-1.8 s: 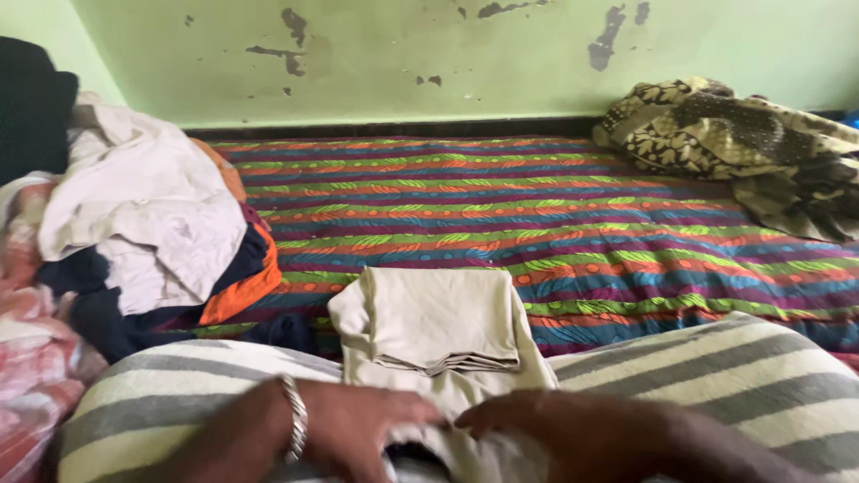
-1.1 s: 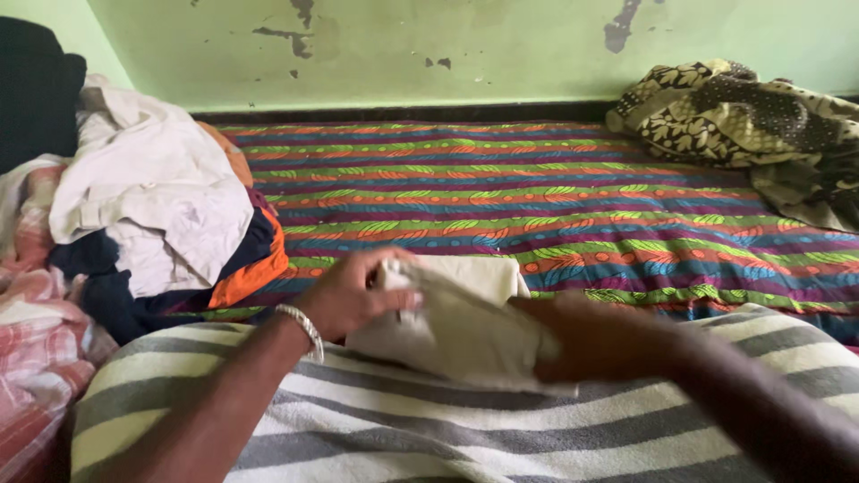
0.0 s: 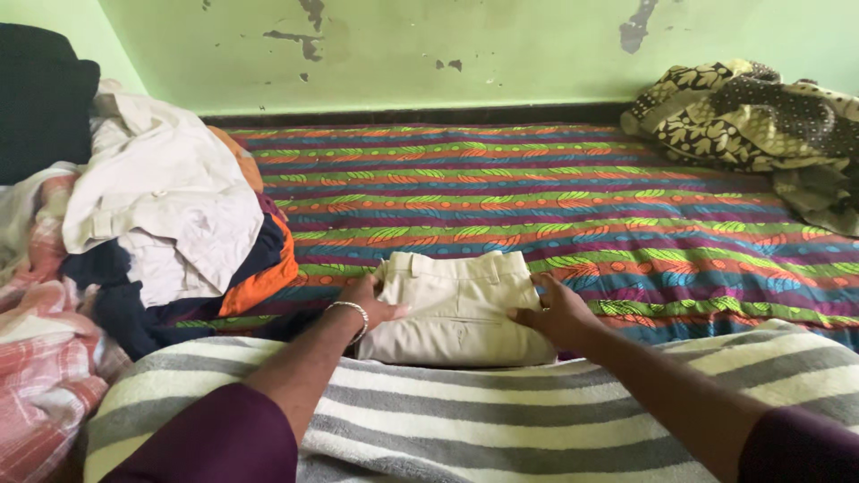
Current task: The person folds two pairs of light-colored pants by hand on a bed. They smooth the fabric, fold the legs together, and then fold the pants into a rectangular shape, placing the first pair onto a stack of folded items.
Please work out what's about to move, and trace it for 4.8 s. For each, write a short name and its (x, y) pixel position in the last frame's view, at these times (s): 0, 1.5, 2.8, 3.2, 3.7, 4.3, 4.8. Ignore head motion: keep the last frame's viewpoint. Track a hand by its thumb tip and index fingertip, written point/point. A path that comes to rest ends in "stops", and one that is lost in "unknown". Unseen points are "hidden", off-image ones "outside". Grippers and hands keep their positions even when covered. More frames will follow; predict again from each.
beige trousers with belt loops: (456, 311) (641, 292) hidden outside outside outside hidden
left hand: (408, 312)/(379, 281) (568, 232)/(579, 230) outside outside outside outside outside
right hand: (511, 316)/(534, 280) (730, 303)/(679, 295) unknown

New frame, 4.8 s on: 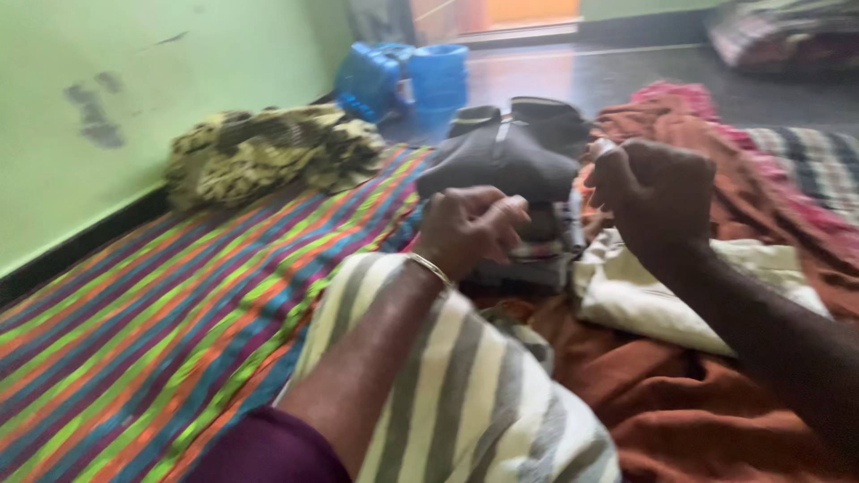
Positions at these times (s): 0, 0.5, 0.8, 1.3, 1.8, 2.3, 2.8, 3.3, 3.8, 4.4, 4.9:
off-white pants with buttoned pockets: hidden hidden hidden hidden hidden hidden outside outside (24, 469) (60, 472) (89, 475)
left hand: (517, 204)/(518, 222) (147, 267)/(188, 301) outside unknown
right hand: (604, 142)/(592, 173) (251, 227)/(248, 246) (7, 340)/(25, 373) outside unknown

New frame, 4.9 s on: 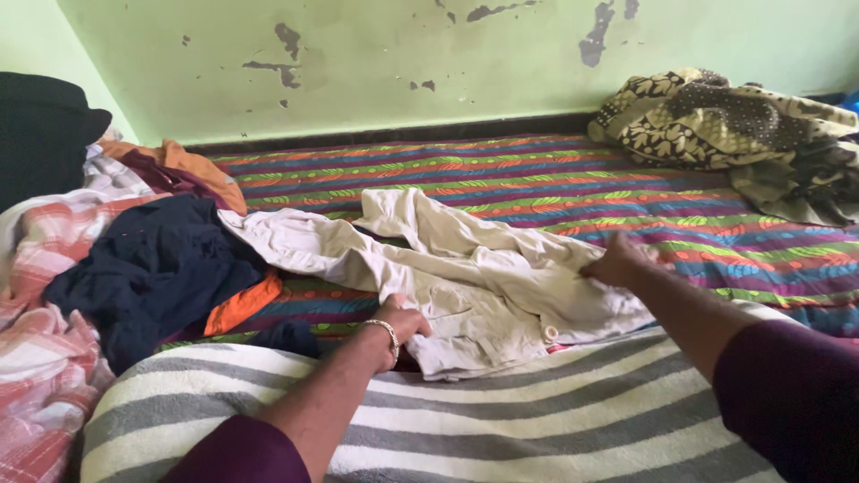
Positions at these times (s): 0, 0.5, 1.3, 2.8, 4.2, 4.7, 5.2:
off-white pants with buttoned pockets: (463, 275) (491, 277) (435, 6) (475, 266) stops
left hand: (431, 333)/(407, 296) (380, 275)/(411, 244) (273, 5)/outside (348, 327)/(358, 322) (360, 320)/(363, 324) (368, 315)/(363, 325) (372, 307)/(358, 319)
right hand: (587, 268)/(627, 233) (607, 232)/(595, 249) unknown

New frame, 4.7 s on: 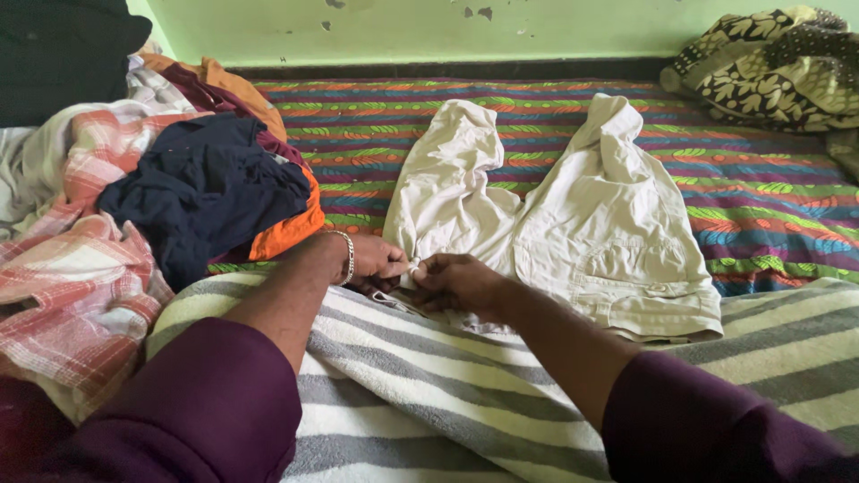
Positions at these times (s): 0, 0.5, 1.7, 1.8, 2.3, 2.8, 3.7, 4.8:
off-white pants with buttoned pockets: (526, 228) (528, 233) (529, 242) (532, 246) (529, 234) stops
left hand: (409, 269)/(404, 278) (415, 261)/(399, 272) (513, 339)/(509, 314) (513, 344)/(511, 310) (504, 321)/(515, 285) (507, 310)/(518, 275) (534, 289)/(528, 294) (524, 300)/(516, 314)
right hand: (419, 274)/(417, 277) (425, 277)/(424, 269) (541, 298)/(534, 283) (547, 321)/(537, 299) (528, 317)/(532, 298) (541, 312)/(530, 296) (554, 297)/(549, 296) (570, 285)/(564, 272)

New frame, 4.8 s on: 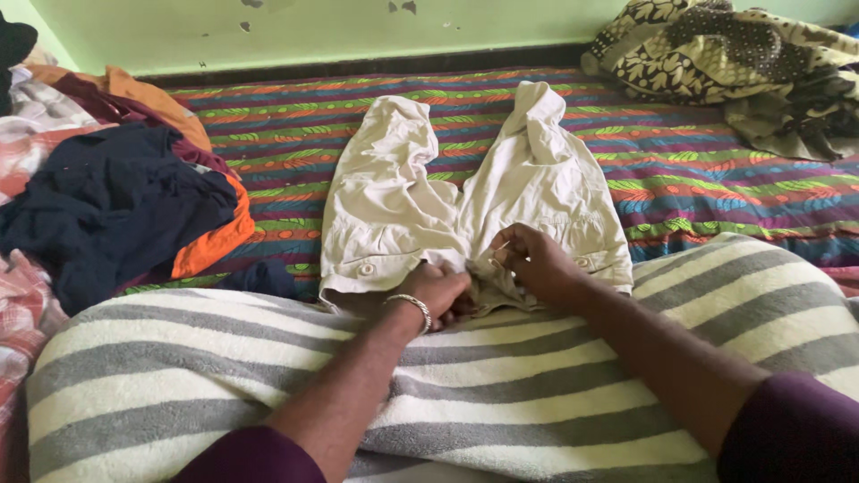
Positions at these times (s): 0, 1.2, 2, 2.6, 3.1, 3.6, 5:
left hand: (465, 279)/(459, 294) (479, 295)/(476, 281) (483, 311)/(467, 285) (482, 309)/(465, 292) (476, 311)/(475, 307) (467, 283)/(467, 247) (536, 326)/(514, 221)
right hand: (505, 259)/(500, 247) (485, 269)/(480, 267) (487, 283)/(481, 277) (485, 278)/(480, 277) (481, 261)/(475, 248) (483, 251)/(476, 253) (555, 218)/(569, 212)

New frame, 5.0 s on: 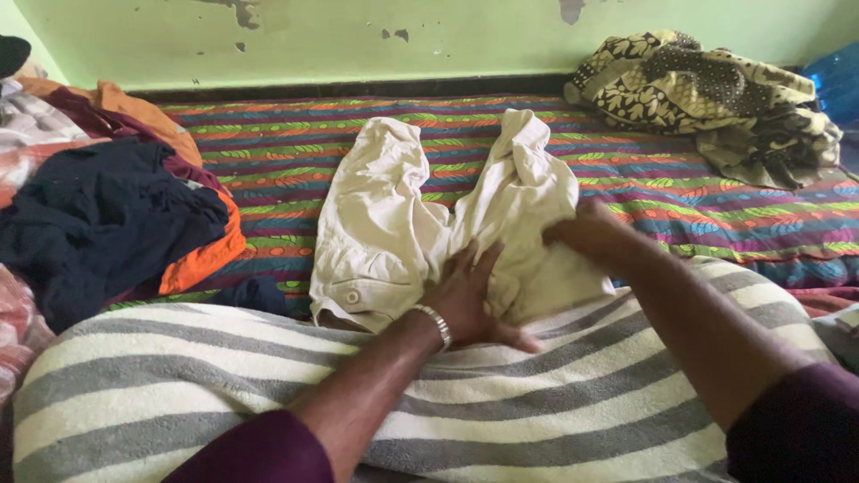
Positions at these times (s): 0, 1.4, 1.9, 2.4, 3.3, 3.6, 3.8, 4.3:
off-white pants with buttoned pockets: (454, 235) (504, 176) (462, 18) (425, 207) (437, 245) (440, 239) stops
left hand: (523, 343)/(502, 240) (375, 95)/(401, 135) unknown
right hand: (540, 238)/(553, 233) (608, 124)/(610, 124) (603, 27)/(624, 14) (561, 205)/(550, 190) (499, 291)/(512, 286) (404, 308)/(401, 300) (386, 296)/(388, 293) (379, 285)/(379, 282)

